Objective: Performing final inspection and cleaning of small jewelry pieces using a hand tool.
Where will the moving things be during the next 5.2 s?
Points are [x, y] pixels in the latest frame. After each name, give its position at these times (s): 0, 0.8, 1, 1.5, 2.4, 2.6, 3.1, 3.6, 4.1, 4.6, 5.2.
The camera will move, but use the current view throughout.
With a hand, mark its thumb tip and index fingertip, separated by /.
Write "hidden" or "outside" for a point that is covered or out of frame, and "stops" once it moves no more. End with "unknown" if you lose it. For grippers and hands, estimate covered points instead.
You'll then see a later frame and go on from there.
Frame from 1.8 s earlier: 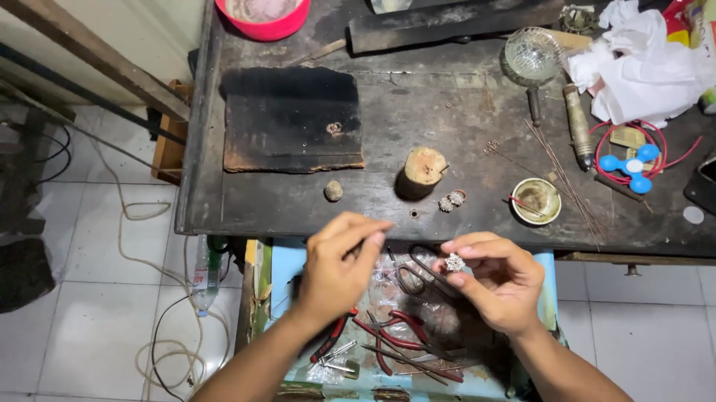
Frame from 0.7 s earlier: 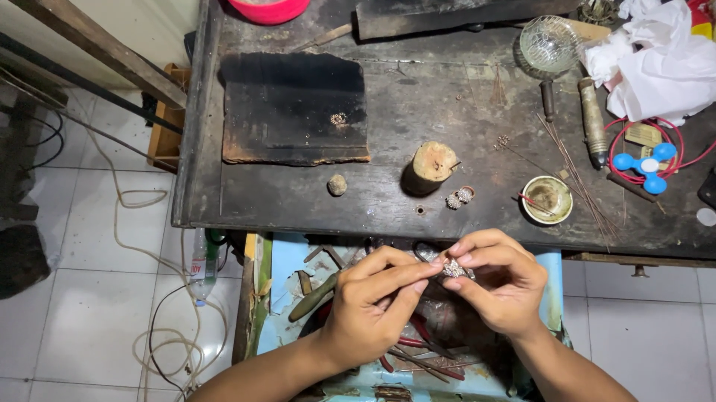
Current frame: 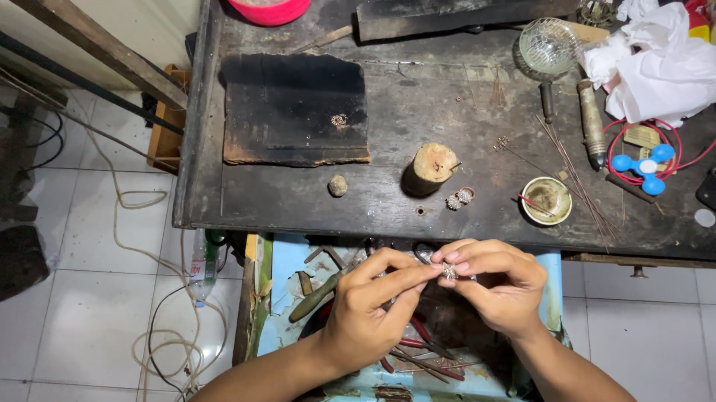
stone-studded ring: [449, 271] [448, 275] [449, 276] [447, 278] [450, 266] [450, 267] [450, 269] [449, 270] [449, 270] [440, 265] [453, 243]
left hand: [418, 280]/[437, 267] [419, 283]/[438, 272] [420, 282]/[439, 274] [422, 285]/[439, 278] [422, 282]/[440, 262] [425, 282]/[441, 262] [427, 281]/[442, 263] [428, 279]/[442, 266] [418, 277]/[439, 270] [403, 273]/[432, 262] [322, 197]/[338, 182]
right hand: [441, 282]/[460, 275] [443, 285]/[460, 278] [444, 286]/[461, 279] [445, 286]/[460, 280] [449, 277]/[464, 272] [449, 276]/[465, 277] [451, 273]/[463, 279] [450, 270]/[465, 287] [453, 268]/[461, 286] [440, 270]/[460, 284] [457, 256]/[459, 239]

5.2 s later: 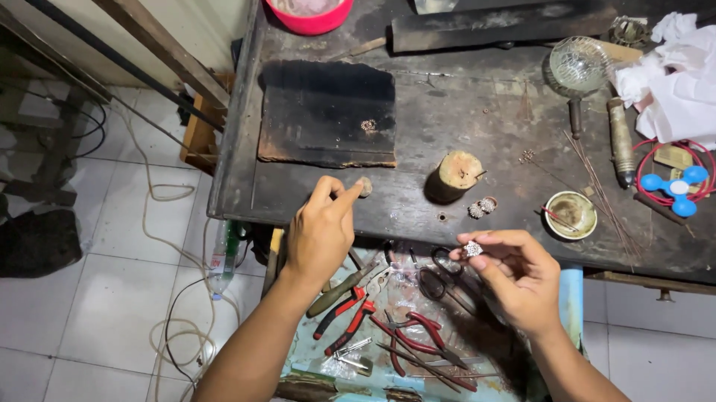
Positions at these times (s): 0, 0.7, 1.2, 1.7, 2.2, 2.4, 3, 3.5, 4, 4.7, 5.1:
stone-studded ring: [472, 249] [476, 245] [476, 248] [477, 250] [469, 254] [466, 256] [469, 261] [468, 261] [466, 263] stops
left hand: [347, 197]/[362, 184] [379, 218]/[393, 207] [382, 215]/[394, 210] [387, 217]/[394, 209] [427, 254]/[440, 236] [436, 264]/[453, 243] [436, 270]/[455, 255] [429, 269]/[455, 254] [429, 273]/[456, 255] [432, 273]/[457, 259] [434, 273]/[456, 262]
right hand: [475, 262]/[479, 245] [466, 261]/[478, 237] [468, 260]/[478, 239] [472, 260]/[480, 238] [463, 266]/[471, 247] [459, 268]/[471, 249] [458, 271]/[475, 259] [460, 271]/[478, 264] [460, 272]/[476, 267] [458, 272]/[473, 267] [455, 275]/[471, 266]

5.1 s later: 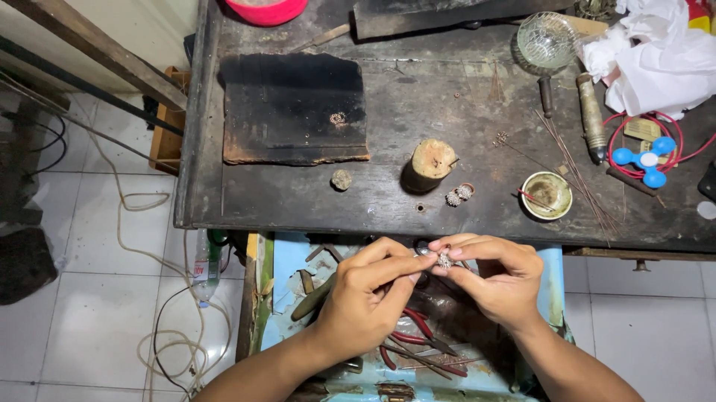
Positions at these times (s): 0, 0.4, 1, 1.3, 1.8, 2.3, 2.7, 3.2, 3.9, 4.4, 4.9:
stone-studded ring: [444, 260] [443, 260] [440, 261] [442, 262] [451, 264] [450, 269] [448, 270] [443, 269] [438, 267] [447, 253] [448, 214]
left hand: [414, 270]/[434, 257] [415, 270]/[435, 258] [416, 277]/[427, 275] [417, 279]/[431, 273] [422, 281]/[438, 257] [428, 284]/[443, 269] [432, 280]/[442, 273] [418, 276]/[437, 269] [408, 274]/[432, 268] [323, 206]/[340, 197] [327, 196]/[329, 183]
right hand: [436, 268]/[451, 259] [436, 269]/[449, 261] [435, 268]/[443, 256] [436, 273]/[447, 258] [451, 277]/[452, 259] [445, 278]/[457, 273] [448, 271]/[461, 281] [444, 272]/[450, 278] [436, 272]/[444, 274] [442, 262]/[453, 246] [445, 224]/[452, 209]

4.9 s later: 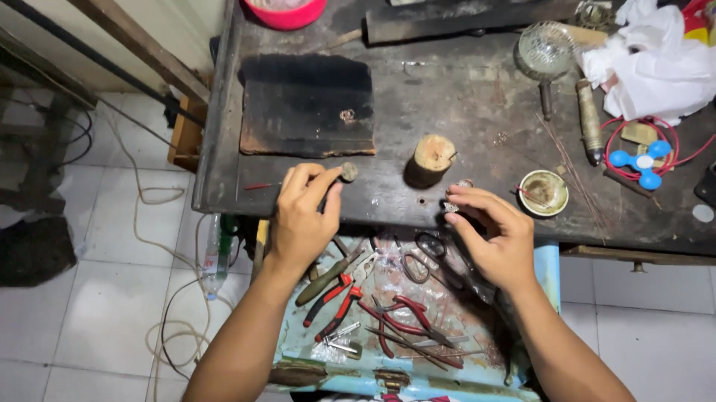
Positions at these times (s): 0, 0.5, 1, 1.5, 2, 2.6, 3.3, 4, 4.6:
stone-studded ring: [451, 207] [431, 211] stops
small clear plastic bag: [389, 251] [394, 261] [413, 266] [407, 262] [406, 263] [374, 244] [368, 238] stops
left hand: [337, 183]/[339, 171] [387, 266]/[386, 254] [401, 275]/[404, 264] [401, 261]/[408, 257] [402, 257]/[407, 251] [391, 240]/[369, 247] [380, 237]/[362, 250] [375, 239]/[362, 252] [372, 239]/[359, 253]
right hand: [447, 214]/[454, 199] [432, 216]/[429, 209] [433, 243]/[435, 211] [413, 259]/[412, 257] [408, 257]/[412, 243] [374, 258]/[389, 187] [365, 277]/[380, 192] [369, 295]/[379, 209] [368, 291]/[377, 208]

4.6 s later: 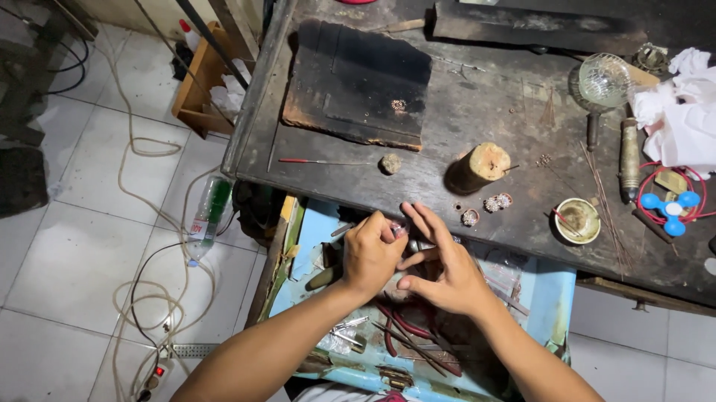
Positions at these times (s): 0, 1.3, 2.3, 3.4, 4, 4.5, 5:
small clear plastic bag: [396, 231] [397, 227] [435, 253] [427, 265] [425, 259] [433, 291] [433, 291]
left hand: [398, 233]/[385, 245] [395, 234]/[381, 244] [438, 257]/[439, 250] [439, 261]/[442, 264] [425, 252]/[425, 256] [391, 230]/[396, 231] [363, 317]/[362, 309]
right hand: [395, 286]/[416, 204] [398, 274]/[410, 212] [470, 253]/[478, 243] [450, 266]/[448, 268] [451, 265]/[452, 265] [469, 248]/[465, 242] [462, 231]/[470, 214]

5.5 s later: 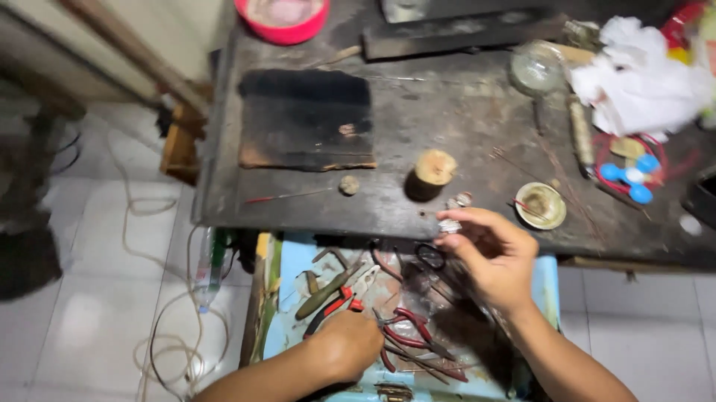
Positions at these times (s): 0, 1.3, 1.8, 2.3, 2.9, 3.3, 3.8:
stone-studded ring: [449, 227] hidden [423, 240] [432, 229] [445, 217] stops
small metal tweezers: hidden hidden [383, 198] [400, 200] [419, 187] stops
left hand: [360, 356]/[361, 356] [313, 249]/[311, 252] [393, 217]/[393, 173] [416, 221]/[400, 169] [429, 197]/[419, 171] stops

